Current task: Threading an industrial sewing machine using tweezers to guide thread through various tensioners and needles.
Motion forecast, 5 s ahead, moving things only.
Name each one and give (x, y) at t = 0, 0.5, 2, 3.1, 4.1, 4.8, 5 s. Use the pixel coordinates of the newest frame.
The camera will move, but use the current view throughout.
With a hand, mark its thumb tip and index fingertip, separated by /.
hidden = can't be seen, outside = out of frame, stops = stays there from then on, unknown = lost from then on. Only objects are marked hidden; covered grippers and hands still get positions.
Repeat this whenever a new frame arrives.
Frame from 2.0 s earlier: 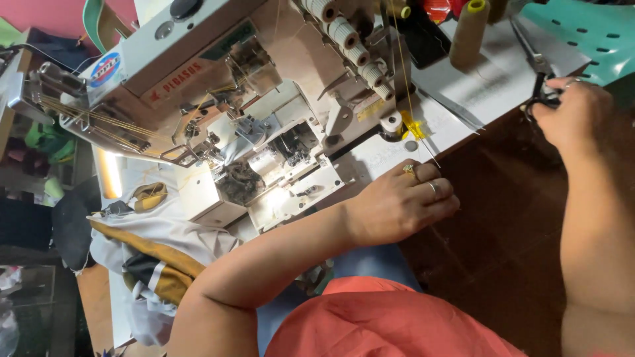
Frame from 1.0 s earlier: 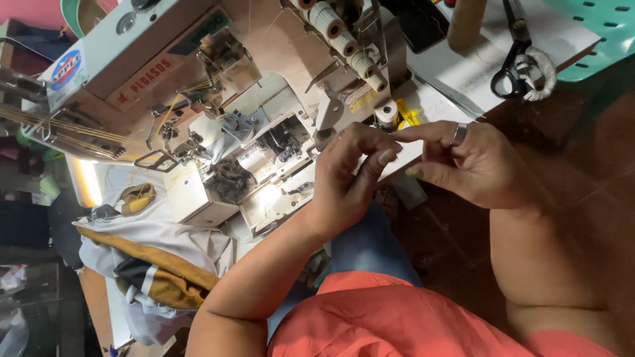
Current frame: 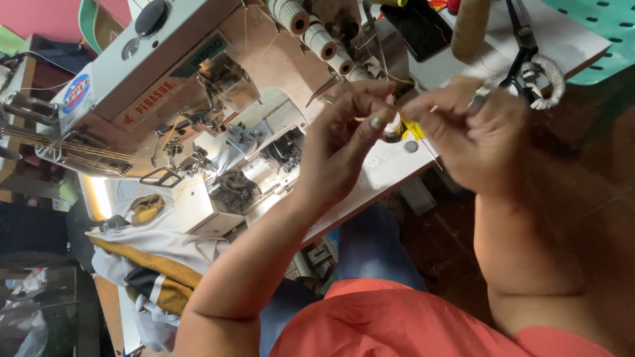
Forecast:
mustard yellow thread strand: (397, 107) (380, 46) (374, 22) (409, 32) hidden (407, 59) (414, 89)
left hand: (380, 117)/(384, 116) (336, 27)/(360, 27) (354, 43)/(390, 34) (369, 48)/(385, 67) (410, 27)/(415, 43) (412, 122)/(433, 66) (434, 142)/(438, 136)
right hand: (422, 104)/(417, 106) (407, 43)/(401, 47) (392, 35)/(381, 35) (421, 33)/(420, 42) (365, 31)/(377, 23) (483, 103)/(476, 111) (484, 121)/(481, 122)

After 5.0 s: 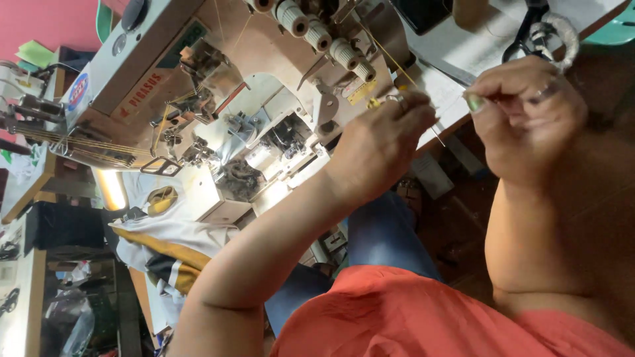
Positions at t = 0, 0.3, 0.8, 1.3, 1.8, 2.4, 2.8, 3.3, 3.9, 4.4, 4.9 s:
curved metal tweezers: (446, 74) (446, 74) (446, 74) (446, 74) (425, 72) (437, 133) (376, 148) (322, 157) (315, 157) (309, 156) (308, 158)
mustard yellow thread strand: (397, 65) (381, 56) (388, 40) (359, 131) (363, 102) (363, 93) (365, 95) (350, 97) stops
left hand: (422, 119)/(426, 113) (411, 129)/(422, 119) (384, 132)/(392, 118) (329, 172)/(365, 166) (339, 168)/(374, 157) (346, 159)/(379, 141) (327, 146)/(370, 130) (313, 164)/(352, 133) stops
right hand: (471, 93)/(468, 94) (402, 82)/(398, 75) (405, 65)/(406, 66) (504, 57)/(492, 49) (479, 83)/(475, 73) (500, 126)/(499, 114) (492, 187)/(473, 148) (436, 156)/(429, 145) (426, 154)/(414, 142) (430, 149)/(421, 141) (424, 149)/(416, 144)

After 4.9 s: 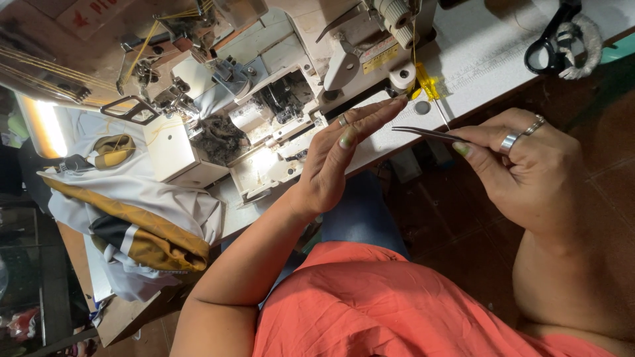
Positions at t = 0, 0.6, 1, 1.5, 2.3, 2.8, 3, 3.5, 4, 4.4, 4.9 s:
curved metal tweezers: (439, 136) (459, 145) (479, 46) (450, 11) (445, 19) (451, 25) (453, 28) (455, 27) (450, 22) (514, 78) (462, 58)
mustard yellow thread strand: (414, 60) (433, 26) (419, 23) outside (402, 3) (404, 2) (407, 7) (407, 5) (404, 4) (441, 33) (415, 54)
left hand: (349, 133)/(396, 107) (373, 78)/(427, 45) (370, 106)/(375, 36) (390, 95)/(392, 32) (384, 88)/(386, 29) (384, 82)/(387, 24) (384, 82)/(387, 24) (386, 82)/(386, 24) (384, 83)/(386, 26) (417, 84)/(419, 42) (425, 105)/(432, 107)
right hand: (461, 137)/(454, 130) (485, 142)/(477, 139) (508, 50)/(503, 58) (470, 23)/(469, 9) (461, 31)/(461, 22) (463, 33)/(466, 23) (469, 37)/(469, 26) (470, 37)/(472, 25) (470, 34)/(467, 24) (526, 78)/(525, 83) (436, 69)/(433, 58)

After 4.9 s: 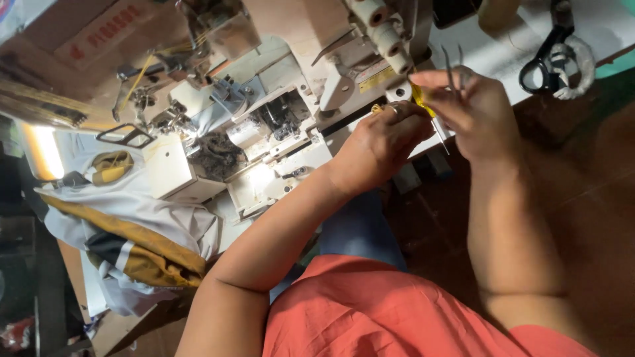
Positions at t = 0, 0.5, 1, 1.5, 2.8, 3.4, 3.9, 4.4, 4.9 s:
curved metal tweezers: (455, 82) (455, 25) (450, 35) (438, 34) (449, 39) (462, 19) (453, 28) (461, 16) (468, 20)
mustard yellow thread strand: (410, 77) (383, 47) (375, 45) (367, 47) (354, 63) (359, 65) (361, 67) (368, 63) (351, 58)
left hand: (419, 127)/(427, 129) (361, 72)/(362, 71) (337, 57)/(349, 65) (337, 54)/(347, 66) (340, 86)/(338, 88) (329, 74)/(335, 87) (343, 95)/(349, 107) (346, 90)/(350, 103) (289, 94)/(299, 102)
right hand: (430, 93)/(428, 80) (436, 39)/(429, 49) (432, 30)/(425, 40) (410, 29)/(428, 24) (413, 23)/(436, 21) (452, 0)/(454, 18) (430, 5)/(440, 9) (446, 1)/(447, 11) (421, 13)/(434, 22)

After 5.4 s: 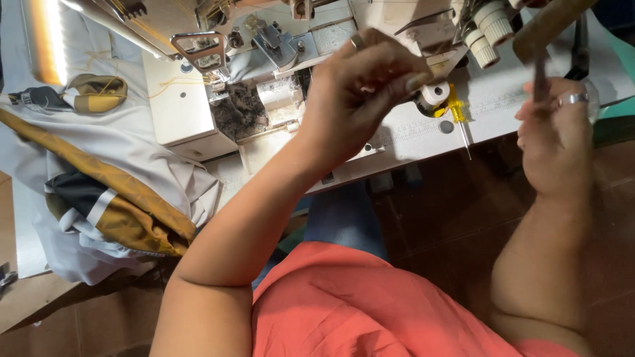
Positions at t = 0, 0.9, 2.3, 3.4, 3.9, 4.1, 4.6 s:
curved metal tweezers: (540, 81) (460, 99) (501, 59) (520, 39) (527, 36) (526, 36) (522, 39)
mustard yellow thread strand: (444, 61) (444, 52) (447, 50) (465, 26) (451, 39) (451, 40) (463, 29)
left hand: (421, 76)/(423, 74) (437, 97)/(445, 68) (416, 61)/(424, 42) (451, 36)/(456, 11) (453, 55)/(430, 48) (456, 62)/(425, 63) (446, 41)/(449, 13)
right hand: (531, 95)/(535, 91) (499, 76)/(482, 92) (541, 49)/(523, 61) (556, 29)/(527, 34) (574, 24)/(547, 44) (574, 29)/(541, 38) (554, 25)/(535, 40)

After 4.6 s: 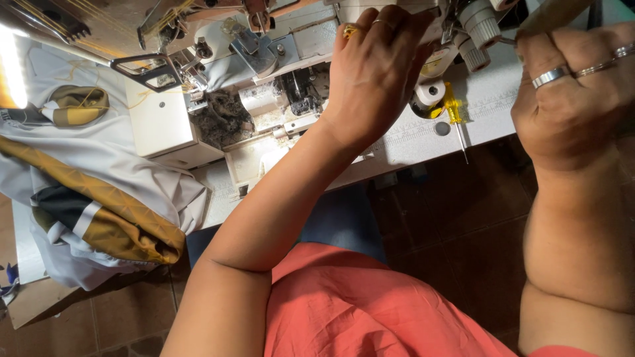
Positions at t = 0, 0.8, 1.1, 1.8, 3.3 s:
curved metal tweezers: (508, 42) (584, 107) (546, 131) (319, 158) (379, 171)
mustard yellow thread strand: (444, 32) (436, 54) (429, 47) (216, 204) (266, 225)
left hand: (427, 44)/(428, 15) (396, 127)/(399, 130) (355, 120)/(365, 117) (164, 231)/(168, 238) (239, 302)/(238, 302)
right hand: (542, 27)/(522, 43) (571, 104)/(577, 96) (534, 126)/(547, 117) (311, 146)/(311, 121) (353, 166)/(340, 138)

